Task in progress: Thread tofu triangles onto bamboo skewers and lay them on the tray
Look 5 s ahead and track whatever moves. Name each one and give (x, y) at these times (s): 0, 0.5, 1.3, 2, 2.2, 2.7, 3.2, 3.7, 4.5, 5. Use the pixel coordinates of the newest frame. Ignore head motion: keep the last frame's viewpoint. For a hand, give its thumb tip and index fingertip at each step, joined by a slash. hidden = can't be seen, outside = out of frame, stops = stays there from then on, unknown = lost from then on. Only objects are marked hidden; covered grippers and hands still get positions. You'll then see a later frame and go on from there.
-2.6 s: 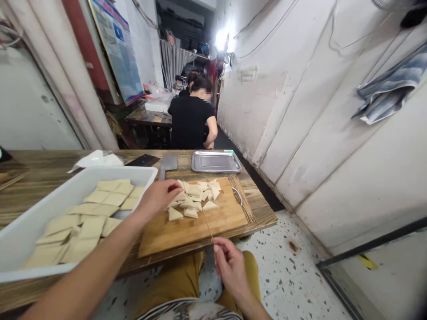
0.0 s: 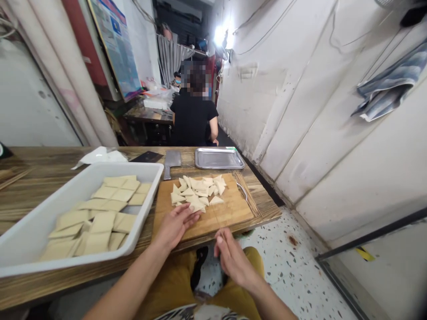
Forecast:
bamboo skewer: (220, 232) (212, 248) (207, 238) (206, 237) (206, 236) (205, 235) (202, 234) stops
right hand: (218, 235)/(216, 239) (208, 241)/(202, 236) (208, 240)/(200, 233) (206, 239)/(198, 233) (206, 239)/(198, 234) (204, 236)/(197, 232) (203, 235)/(196, 234) (202, 238)/(195, 243) (201, 234)/(194, 242) (199, 236)/(197, 246)

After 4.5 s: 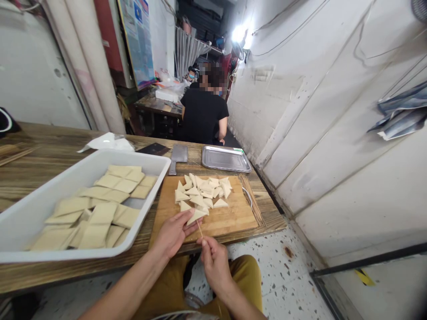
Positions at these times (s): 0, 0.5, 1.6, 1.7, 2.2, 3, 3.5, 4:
bamboo skewer: (203, 240) (204, 240) (214, 238) (213, 238) (209, 240) (201, 246) stops
tofu triangle: (197, 215) (196, 216) (213, 231) (213, 231) (209, 238) (203, 248) stops
left hand: (194, 212)/(197, 211) (194, 213)/(196, 213) (193, 214)/(189, 207) (193, 215)/(188, 207) (178, 206)/(181, 199) (178, 208)/(179, 200) (180, 207)/(182, 201) (179, 208)/(182, 202)
right hand: (204, 241)/(195, 247) (202, 242)/(198, 252) (215, 242)/(206, 249) (215, 242)/(207, 250) (211, 249)/(204, 257) (206, 261)/(198, 270) (205, 261)/(197, 270) (204, 262)/(197, 273)

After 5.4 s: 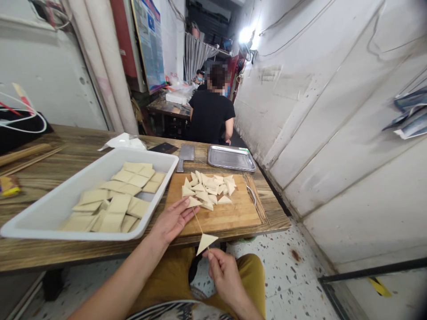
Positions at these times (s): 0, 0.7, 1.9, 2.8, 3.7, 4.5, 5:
bamboo skewer: (204, 238) (204, 240) (207, 237) (216, 231) (214, 234) (207, 237) (205, 238)
tofu triangle: (206, 241) (205, 240) (206, 234) (216, 230) (214, 234) (209, 241) (207, 242)
tofu triangle: (193, 203) (196, 204) (203, 212) (214, 217) (211, 221) (204, 229) (202, 230)
left hand: (189, 202)/(191, 196) (192, 204)/(192, 200) (199, 214)/(199, 207) (197, 204)/(184, 204) (195, 206)/(192, 198) (190, 202)/(192, 201) (190, 202)/(187, 201)
right hand: (208, 253)/(201, 262) (207, 252)/(198, 260) (208, 245)/(201, 258) (218, 240)/(209, 245) (216, 245)/(209, 252) (213, 254)/(205, 263) (210, 255)/(204, 267)

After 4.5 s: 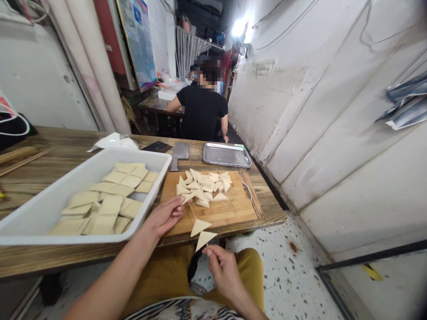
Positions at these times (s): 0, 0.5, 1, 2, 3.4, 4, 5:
bamboo skewer: (202, 235) (200, 235) (201, 236) (201, 236) (202, 235) (203, 233) (216, 216)
tofu triangle: (204, 238) (203, 239) (203, 239) (203, 239) (204, 236) (204, 234) (216, 217)
tofu triangle: (199, 227) (197, 228) (197, 229) (197, 228) (199, 224) (199, 222) (214, 206)
tofu triangle: (187, 197) (187, 200) (188, 200) (189, 200) (192, 202) (195, 203) (212, 196)
right hand: (208, 250)/(201, 260) (206, 251)/(200, 264) (206, 252)/(200, 264) (206, 251)/(201, 264) (206, 249)/(199, 259) (206, 247)/(199, 257) (217, 228)/(209, 238)

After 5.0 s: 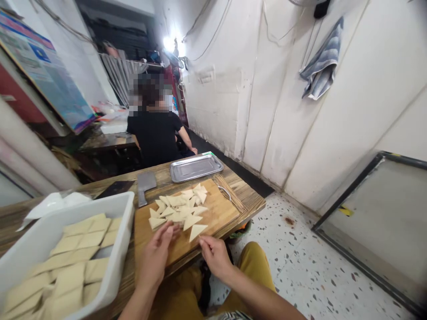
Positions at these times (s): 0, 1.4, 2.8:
bamboo skewer: (196, 230) (185, 244) (182, 244)
tofu triangle: (197, 231) (185, 244) (184, 241)
tofu triangle: (191, 221) (179, 233) (173, 231)
tofu triangle: (185, 213) (171, 222) (168, 221)
left hand: (175, 226)/(174, 221) (184, 232)/(186, 231) (185, 238)/(187, 238)
right hand: (200, 241)/(197, 254) (190, 254)/(186, 266) (188, 256)/(182, 270)

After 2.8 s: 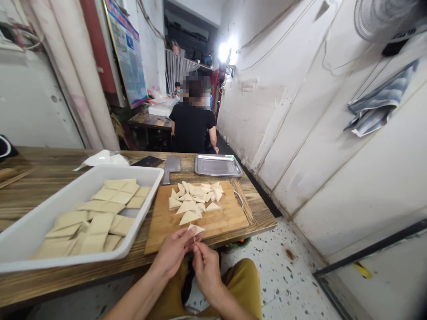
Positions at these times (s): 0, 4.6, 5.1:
bamboo skewer: (193, 233) (236, 166) (234, 166)
tofu triangle: (195, 230) (233, 165) (233, 167)
tofu triangle: (189, 218) (231, 162) (232, 164)
tofu triangle: (187, 207) (230, 159) (231, 162)
right hand: (196, 247)/(187, 257) (236, 172)/(238, 173) (245, 181)/(248, 181)

